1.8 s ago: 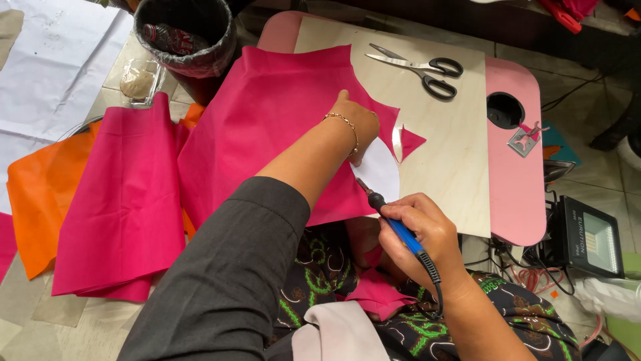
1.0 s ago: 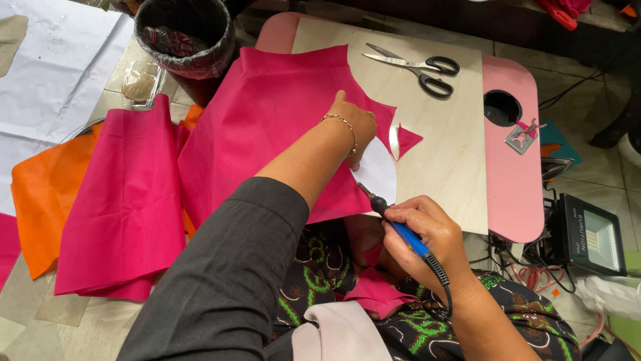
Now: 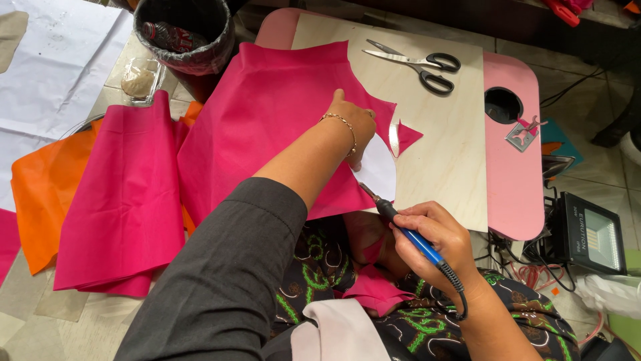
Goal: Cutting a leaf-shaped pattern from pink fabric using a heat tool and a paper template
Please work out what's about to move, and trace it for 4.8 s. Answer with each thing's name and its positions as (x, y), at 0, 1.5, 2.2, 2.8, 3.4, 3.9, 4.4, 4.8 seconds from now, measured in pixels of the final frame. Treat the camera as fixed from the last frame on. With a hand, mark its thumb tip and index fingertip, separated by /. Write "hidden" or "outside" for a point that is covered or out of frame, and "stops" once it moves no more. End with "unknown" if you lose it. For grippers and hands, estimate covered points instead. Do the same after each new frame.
blue soldering iron: (407, 230) (417, 235) (422, 235) (426, 236) (429, 237) (431, 239) (434, 240) (436, 242)
left hand: (352, 160)/(361, 139) (357, 173)/(362, 143) (360, 179)/(361, 146) (367, 184)/(364, 147) (366, 183)/(366, 147) (364, 177)/(365, 148) (375, 188)/(365, 149) (377, 193)/(364, 150)
right hand: (394, 229)/(392, 221) (406, 235)/(403, 226) (412, 237)/(408, 229) (418, 239)/(414, 230) (421, 242)/(418, 232) (424, 244)/(422, 235) (427, 244)/(424, 236) (428, 248)/(426, 238)

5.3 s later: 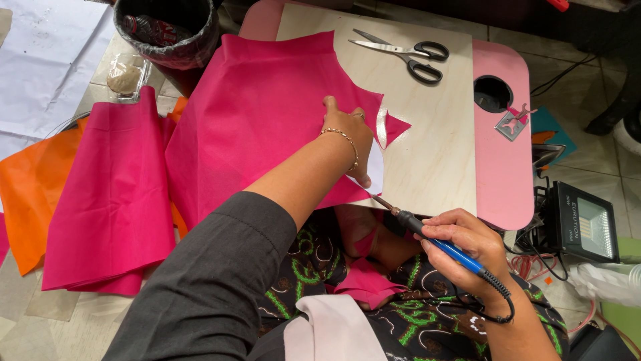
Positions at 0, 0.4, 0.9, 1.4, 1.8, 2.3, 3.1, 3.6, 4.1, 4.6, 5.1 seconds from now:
blue soldering iron: (431, 236) (432, 237) (433, 239) (435, 239) (438, 241) (450, 240) (455, 171) (449, 168) stops
left hand: (372, 189)/(356, 144) (372, 189)/(356, 144) (364, 184)/(354, 147) (372, 190)/(355, 145) (371, 189)/(356, 147) (371, 189)/(356, 148) (362, 172)/(359, 142) stops
right hand: (423, 243)/(422, 231) (424, 244)/(425, 233) (426, 246)/(425, 233) (428, 247)/(427, 235) (429, 247)/(427, 235) (443, 247)/(444, 238) (457, 170)/(452, 166) (451, 169)/(447, 164) stops

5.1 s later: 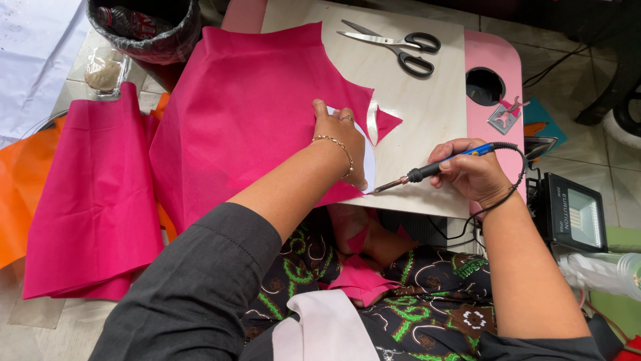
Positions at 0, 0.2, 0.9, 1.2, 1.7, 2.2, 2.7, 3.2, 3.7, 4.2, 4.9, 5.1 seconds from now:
blue soldering iron: (440, 165) (441, 165) (445, 164) (453, 161) (545, 139) (508, 146) stops
left hand: (353, 171)/(350, 141) (354, 172)/(352, 141) (354, 170)/(351, 141) (355, 171)/(351, 140) (369, 192)/(350, 143) (371, 190)/(346, 144) (371, 189)/(345, 143) (367, 188)/(342, 139) (367, 187)/(342, 141) (366, 186)/(341, 122) (311, 149)/(302, 113) (312, 150)/(305, 113)
right hand: (443, 167)/(440, 161) (444, 167)/(441, 161) (448, 165)/(445, 161) (456, 163)/(453, 158) (542, 147)/(541, 136) (512, 149)/(503, 141) (518, 154)/(502, 138) (372, 209)/(373, 191) (376, 196)/(383, 164) (357, 135)/(349, 116) (353, 142)/(340, 129) (353, 142)/(340, 129)

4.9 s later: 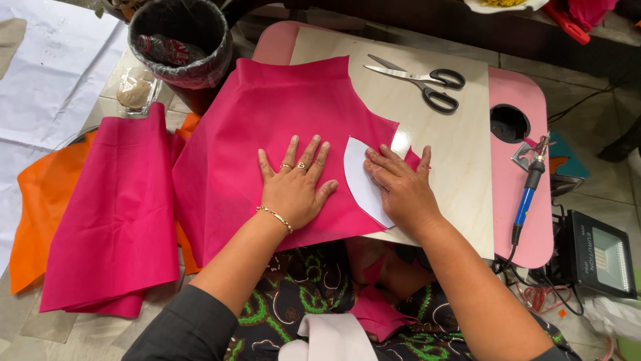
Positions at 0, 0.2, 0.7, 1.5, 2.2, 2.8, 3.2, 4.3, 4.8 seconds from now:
blue soldering iron: (529, 190) (529, 190) (529, 190) (529, 190) (529, 185) (562, 186) (592, 66) (346, 127) (342, 135)
right hand: (376, 176)/(363, 162) (375, 176)/(363, 162) (374, 176)/(362, 163) (373, 176)/(363, 167) (564, 187)/(527, 170) (566, 168)/(560, 162) (604, 73)/(593, 71) (334, 147)/(337, 151) (330, 154)/(336, 157)

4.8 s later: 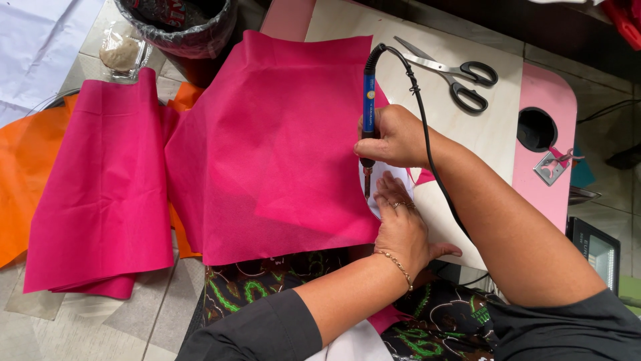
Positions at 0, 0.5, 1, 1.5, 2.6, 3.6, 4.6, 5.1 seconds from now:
blue soldering iron: (369, 128) (367, 129) (366, 120) (366, 114) (367, 93) (369, 90) (376, 81) (378, 77)
left hand: (461, 258)/(401, 193) (459, 257)/(400, 187) (458, 258)/(399, 187) (460, 259)/(400, 187) (459, 229)/(399, 181) (405, 187)/(396, 174) stops
right hand: (354, 150)/(361, 154) (349, 152)/(364, 158) (349, 148)/(362, 151) (352, 137)/(362, 139) (352, 112)/(363, 118) (360, 108)/(364, 116) (363, 98)/(368, 106) (366, 95)/(369, 102)

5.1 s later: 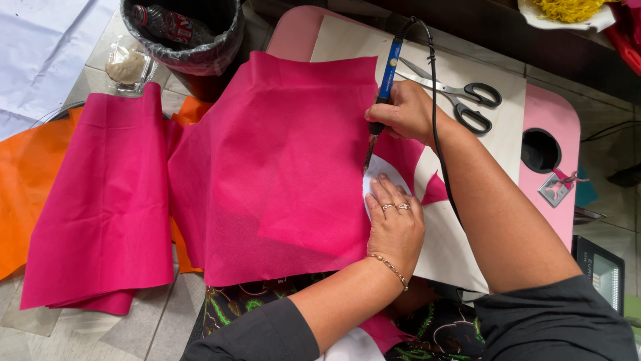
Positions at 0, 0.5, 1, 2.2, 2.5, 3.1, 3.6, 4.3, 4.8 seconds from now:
blue soldering iron: (383, 100) (385, 98) (389, 95) (396, 87) (398, 85) (401, 82) (403, 79) (638, 224) (587, 224)
left hand: (405, 204)/(398, 194) (403, 203)/(398, 192) (402, 203)/(397, 190) (401, 202)/(398, 191) (402, 203)/(398, 191) (396, 207)/(398, 192) (397, 208)/(398, 192) (389, 198)/(393, 185) (389, 200)/(395, 184)
right hand: (370, 115)/(373, 122) (373, 113)/(375, 119) (377, 109)/(377, 115) (383, 102)/(386, 110) (385, 99)/(388, 108) (390, 95)/(402, 106) (392, 93)/(406, 102) (618, 204)/(637, 197) (597, 211)/(583, 208)

